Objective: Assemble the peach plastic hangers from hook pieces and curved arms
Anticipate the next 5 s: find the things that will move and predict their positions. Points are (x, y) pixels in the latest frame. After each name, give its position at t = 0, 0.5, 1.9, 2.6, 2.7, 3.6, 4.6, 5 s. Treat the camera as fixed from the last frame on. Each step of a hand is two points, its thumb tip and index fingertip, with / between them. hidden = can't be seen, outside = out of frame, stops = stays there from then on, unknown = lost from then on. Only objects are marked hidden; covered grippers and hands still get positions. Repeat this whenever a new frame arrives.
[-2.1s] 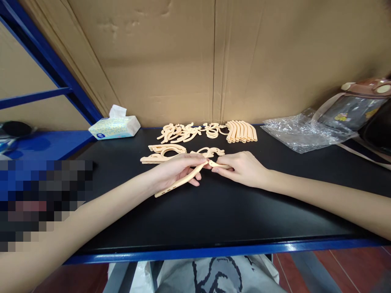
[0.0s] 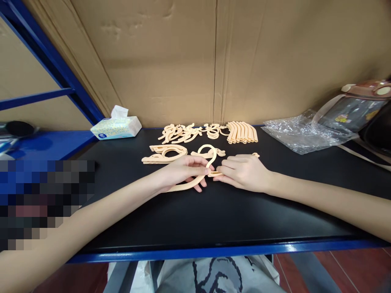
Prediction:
peach folding hanger with hook and curved arms: (208, 171) (209, 170) (212, 168) (212, 166) (213, 166) (218, 169) (222, 167) (223, 167)
left hand: (215, 171)/(215, 173) (215, 170)/(213, 172) (212, 172)/(210, 175) (213, 169)/(208, 177) (213, 169)/(208, 177) (219, 180)/(215, 180) (214, 178)/(214, 174) (211, 176)/(214, 175)
right hand: (216, 178)/(224, 174) (215, 178)/(221, 174) (214, 173)/(221, 168) (214, 171)/(218, 159) (214, 171)/(217, 159) (218, 160)/(218, 167) (226, 159)/(223, 166) (227, 160)/(222, 164)

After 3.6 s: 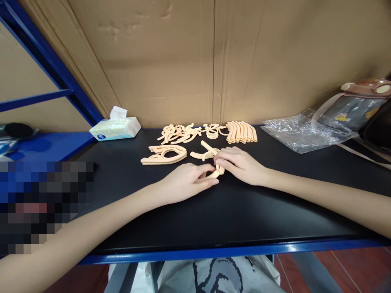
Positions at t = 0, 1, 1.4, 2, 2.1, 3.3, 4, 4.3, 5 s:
small peach curved clip piece: hidden hidden hidden hidden hidden (201, 155) (202, 155) (203, 155) (208, 150)
left hand: (218, 181)/(214, 180) (214, 178)/(213, 175) (210, 176)/(213, 175) (211, 174)/(216, 173) (211, 175)/(217, 173) (202, 165)/(205, 156) (202, 165)/(205, 159) (202, 165)/(203, 159) (203, 166)/(202, 161)
right hand: (218, 160)/(217, 167) (225, 159)/(222, 166) (227, 160)/(222, 164) (225, 159)/(223, 165) (224, 159)/(221, 165) stops

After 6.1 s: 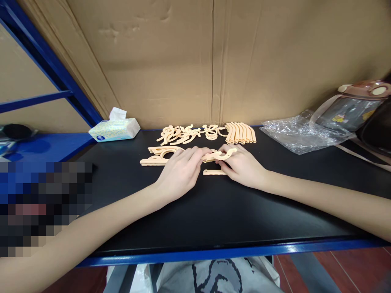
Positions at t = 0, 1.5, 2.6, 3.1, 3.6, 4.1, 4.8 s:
peach folding hanger with hook and curved arms: (222, 168) (224, 169) (223, 169) (223, 169) (223, 168) (223, 164) (226, 159)
left hand: (199, 161)/(210, 155) (199, 160)/(208, 152) (212, 172)/(207, 175) (208, 169)/(204, 174) (206, 169)/(204, 172) (203, 170)/(201, 172) (201, 171)/(196, 176)
right hand: (220, 161)/(217, 162) (221, 158)/(215, 161) (218, 167)/(222, 170) (215, 172)/(223, 175) (213, 177)/(218, 176) (213, 170)/(221, 170) (214, 171)/(219, 170)

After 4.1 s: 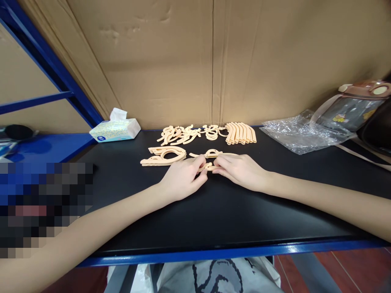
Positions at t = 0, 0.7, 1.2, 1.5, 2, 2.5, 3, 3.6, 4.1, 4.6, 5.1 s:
small peach curved clip piece: (207, 165) (206, 166) (204, 169) (204, 170) (204, 169) (204, 169) (204, 172) (202, 173) hidden hidden hidden
left hand: (203, 171)/(201, 172) (201, 171)/(196, 176) (201, 173)/(197, 178) (211, 177)/(199, 178) (211, 174)/(198, 176) (209, 175)/(196, 175) (208, 175)/(196, 175) (209, 174)/(197, 174) (209, 176)/(200, 176) (208, 177)/(200, 179) (203, 178)/(199, 180)

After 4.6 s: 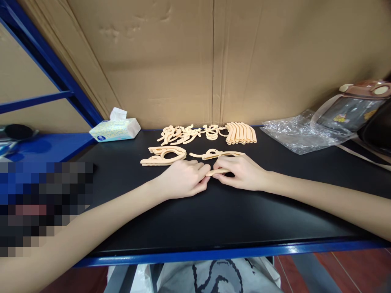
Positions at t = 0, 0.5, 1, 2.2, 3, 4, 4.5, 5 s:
peach folding hanger with hook and curved arms: (226, 164) (226, 164) (226, 168) (229, 166) (229, 165) (232, 159) stops
small peach curved clip piece: hidden hidden hidden (219, 159) (220, 159) (224, 145) (225, 144) (227, 141)
small peach curved clip piece: hidden hidden hidden hidden hidden (194, 155) (204, 153) (207, 153)
left hand: (208, 177)/(200, 179) (203, 178)/(199, 180) (203, 177)/(199, 180) (203, 178)/(199, 181) (203, 177)/(199, 181) (205, 175)/(210, 175) (201, 173)/(212, 176) (198, 169)/(211, 172)
right hand: (216, 176)/(219, 175) (216, 175)/(218, 176) (215, 178)/(218, 177) (225, 150)/(224, 145) (223, 155)/(219, 155) (227, 145)/(224, 143) (228, 143)/(226, 141) (231, 141)/(228, 135)

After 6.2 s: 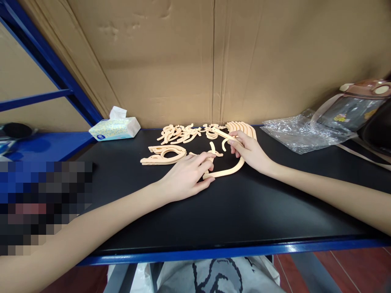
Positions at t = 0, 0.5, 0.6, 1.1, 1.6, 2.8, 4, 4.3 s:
peach folding hanger with hook and curved arms: (232, 157) (232, 158) (232, 158) (232, 159) (232, 159) (232, 160) (228, 168) (228, 168)
small peach curved clip piece: (213, 154) (216, 155) (217, 155) (217, 156) (218, 160) (223, 165) hidden hidden
left hand: (212, 178)/(210, 174) (211, 179)/(215, 172) (211, 178)/(216, 171) (211, 179)/(216, 171) (211, 179)/(218, 171) (212, 180)/(219, 178) stops
right hand: (229, 140)/(226, 138) (228, 142)/(226, 139) (228, 142)/(225, 139) (227, 143)/(224, 141) (227, 145)/(224, 143) (225, 146)/(222, 145) (221, 160)/(216, 158) (220, 161)/(217, 158)

